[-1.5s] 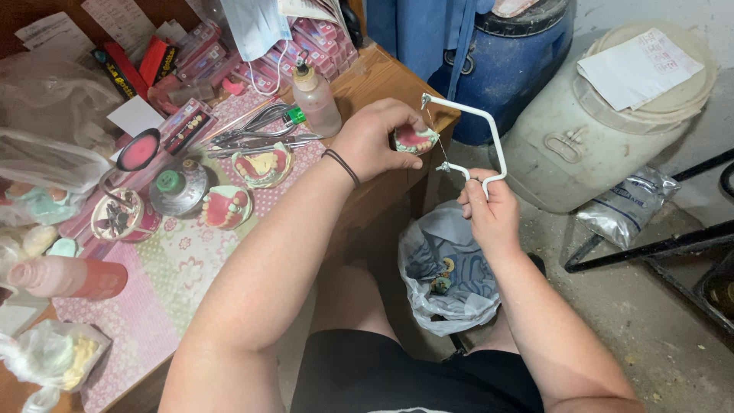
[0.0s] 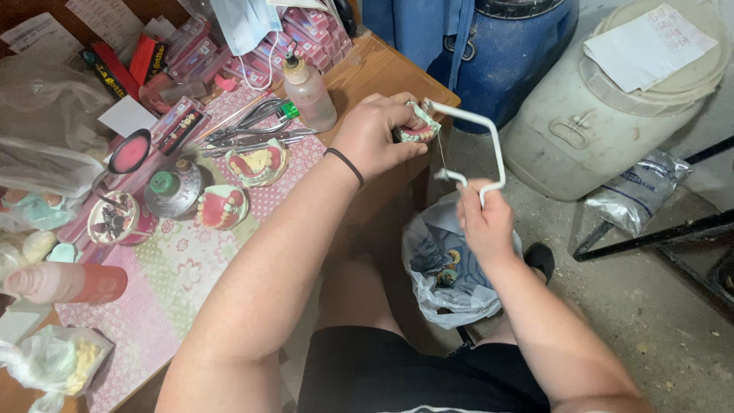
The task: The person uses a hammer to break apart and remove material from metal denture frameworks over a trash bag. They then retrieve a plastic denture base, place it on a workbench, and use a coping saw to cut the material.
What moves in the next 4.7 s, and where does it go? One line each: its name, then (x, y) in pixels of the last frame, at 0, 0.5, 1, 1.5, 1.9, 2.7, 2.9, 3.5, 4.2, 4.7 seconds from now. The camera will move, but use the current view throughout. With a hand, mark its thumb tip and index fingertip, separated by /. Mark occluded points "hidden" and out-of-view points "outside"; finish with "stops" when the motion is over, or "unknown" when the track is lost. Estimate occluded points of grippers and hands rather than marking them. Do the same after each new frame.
white coping saw: (468, 145) (469, 132) (468, 146) (470, 146) (470, 150) (465, 139) (461, 132) (461, 130) (463, 139) (461, 133)
right hand: (466, 189)/(455, 191) (470, 175)/(460, 177) (469, 189)/(459, 190) (465, 188)/(456, 192) (464, 191)/(456, 195) (460, 183)/(452, 190) (460, 174)/(453, 184) (461, 173)/(454, 184) (463, 178)/(455, 195) (464, 176)/(455, 184)

